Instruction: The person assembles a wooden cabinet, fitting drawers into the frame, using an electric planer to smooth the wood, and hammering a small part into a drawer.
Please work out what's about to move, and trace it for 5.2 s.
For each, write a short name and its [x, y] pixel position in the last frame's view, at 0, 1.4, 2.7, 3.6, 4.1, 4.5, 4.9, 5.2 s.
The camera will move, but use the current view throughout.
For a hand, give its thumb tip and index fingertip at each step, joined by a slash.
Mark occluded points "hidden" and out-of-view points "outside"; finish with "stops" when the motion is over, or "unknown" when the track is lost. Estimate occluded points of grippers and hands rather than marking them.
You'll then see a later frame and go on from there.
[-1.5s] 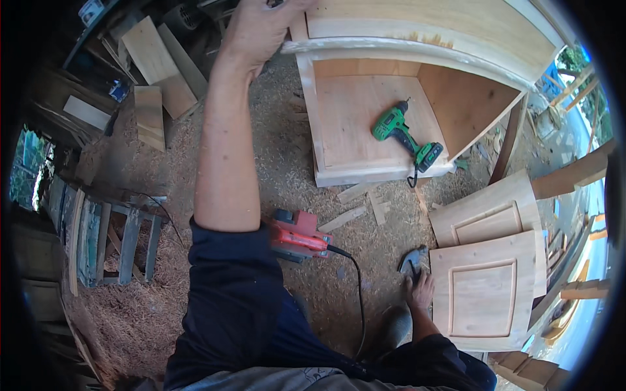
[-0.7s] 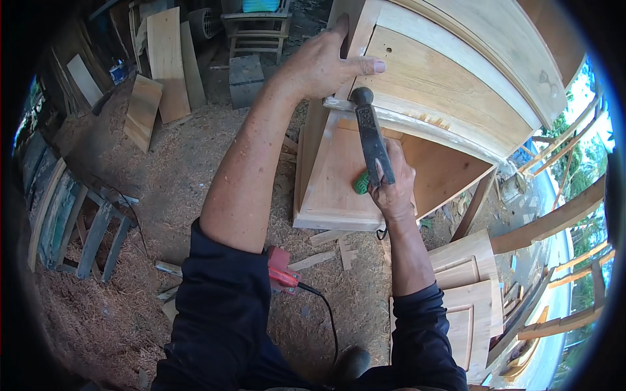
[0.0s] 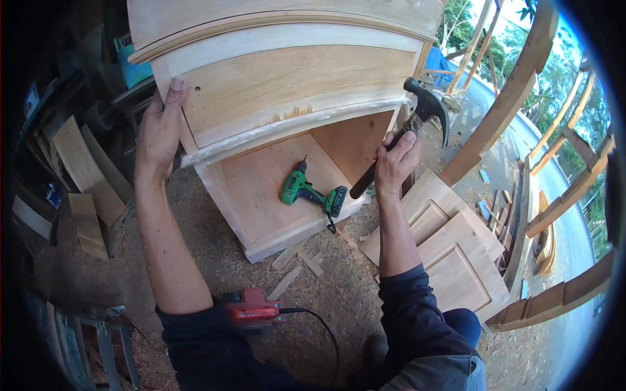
claw hammer: [403, 132] [362, 290] stops
wooden drawer: [298, 90] [298, 90] [313, 109] [312, 90] [298, 82] [298, 82] [304, 80] [311, 75]
left hand: [187, 80]/[187, 80] [152, 78]/[165, 77] unknown
right hand: [406, 133]/[392, 132] [335, 246]/[339, 236] [366, 140]/[346, 125] [348, 196]/[372, 162] [384, 121]/[395, 103] [351, 111]/[354, 118] [333, 97]/[330, 97] [332, 99]/[327, 99]

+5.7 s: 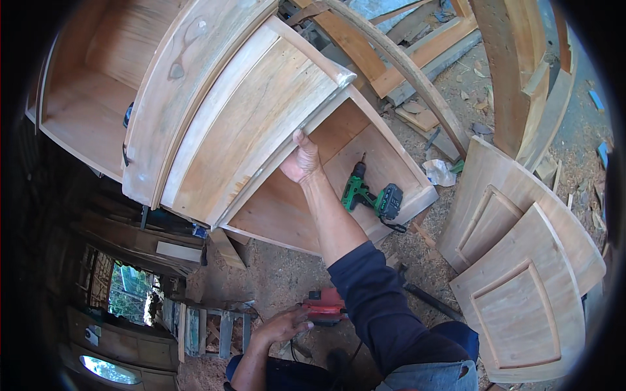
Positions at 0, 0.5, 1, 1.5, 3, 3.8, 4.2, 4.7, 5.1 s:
red electric planer: [324, 307] [324, 307] [327, 306] [377, 289] [536, 153] [545, 150] [513, 126] [474, 106] [471, 83]
wooden drawer: [254, 127] [206, 205] [262, 155] [287, 146] [275, 190] [268, 191] [268, 194] [273, 200] [283, 196]
left hand: [313, 325]/[309, 309] [243, 297]/[242, 284] [158, 180]/[144, 159] [223, 154]/[213, 164] [212, 207]/[197, 222] [203, 211]/[195, 222] [201, 210]/[193, 223] [209, 210]/[198, 228] [205, 209]/[198, 224]
right hand: [299, 133]/[280, 112] [290, 227]/[291, 227] [313, 318]/[323, 304] [397, 304]/[400, 292] unknown

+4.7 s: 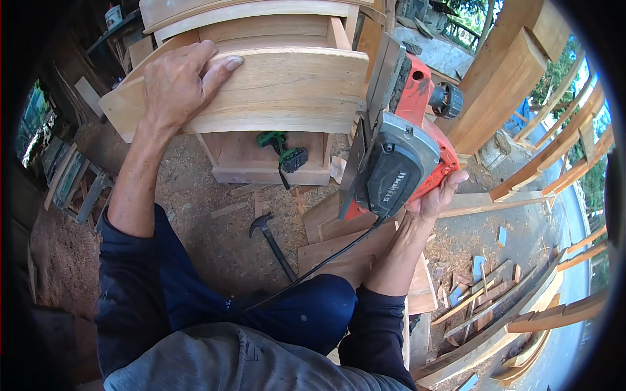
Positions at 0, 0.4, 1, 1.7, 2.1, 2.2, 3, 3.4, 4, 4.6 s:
red electric planer: [403, 142] [409, 131] [418, 125] [429, 117] [432, 112] [431, 110] [436, 105] [436, 100] [435, 94] [426, 136]
wooden drawer: [245, 92] [241, 98] [255, 93] [258, 93] [257, 92] [256, 93] [256, 93] [255, 93] [254, 91] [262, 91]
right hand: [472, 179]/[435, 141] [477, 169]/[440, 127] [478, 159]/[442, 113] [485, 150]/[453, 111] [489, 148]/[454, 107] [489, 148]/[454, 106] [492, 136]/[460, 97] [493, 133]/[460, 95] [495, 128]/[460, 88] [486, 170]/[450, 125]

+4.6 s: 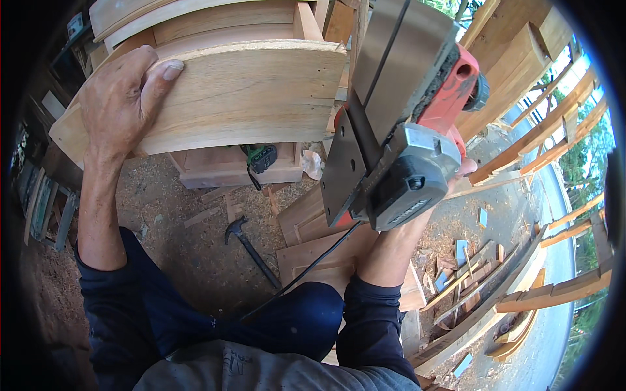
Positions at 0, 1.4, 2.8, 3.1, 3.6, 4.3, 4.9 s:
red electric planer: [406, 132] [401, 108] [409, 85] [417, 76] [459, 124] [470, 157] [353, 151]
wooden drawer: [213, 98] [212, 98] [207, 103] [204, 105] [211, 43] [217, 31] [186, 45]
left hand: [176, 64]/[145, 77] [181, 65]/[147, 75] [178, 72]/[148, 76] [180, 73]/[148, 76] [213, 18]/outside [210, 21]/outside [98, 95]/[79, 77]
right hand: [473, 168]/[433, 118] [472, 140]/[428, 97] [478, 114]/[433, 72] [488, 124]/[453, 74] [539, 233]/[531, 144] [529, 282]/[522, 191] [435, 230]/[400, 173]

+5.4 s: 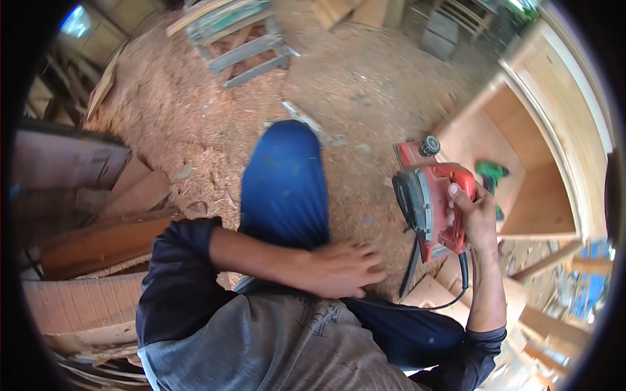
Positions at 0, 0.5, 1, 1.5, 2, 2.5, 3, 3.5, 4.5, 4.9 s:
red electric planer: [432, 203] [356, 95] [341, 119] [340, 113] [339, 106] stops
wooden drawer: [567, 112] [567, 112] [567, 112] [567, 112] [567, 112] [567, 112] [540, 98] [542, 105] [541, 83] [543, 85]
left hand: [366, 295]/[388, 269] [315, 272]/[345, 235] [211, 95]/[214, 89] [195, 167]/[197, 158] [244, 122]/[256, 105] [434, 194]/[462, 167] [393, 207]/[398, 179] [388, 206]/[392, 179] stops
right hand: [451, 183]/[449, 185] [374, 68]/[371, 71] [352, 93]/[356, 91] unknown

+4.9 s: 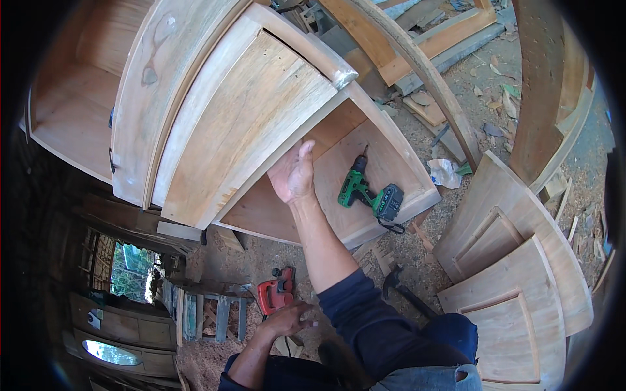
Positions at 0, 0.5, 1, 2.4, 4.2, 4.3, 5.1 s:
wooden drawer: [245, 125] [238, 122] [235, 125] [232, 128] [212, 161] [209, 159] [220, 157]
left hand: [318, 326]/[313, 308] [319, 319]/[321, 302] [325, 317]/[323, 297] [197, 211]/[199, 204] [216, 200]/[199, 184] [213, 203]/[196, 186] [208, 203]/[206, 193]
right hand: [313, 149]/[278, 122] [245, 153]/[275, 132] [253, 156]/[274, 128] [253, 151]/[266, 122] [280, 136]/[288, 93] [278, 138]/[286, 93] [267, 137]/[274, 111]

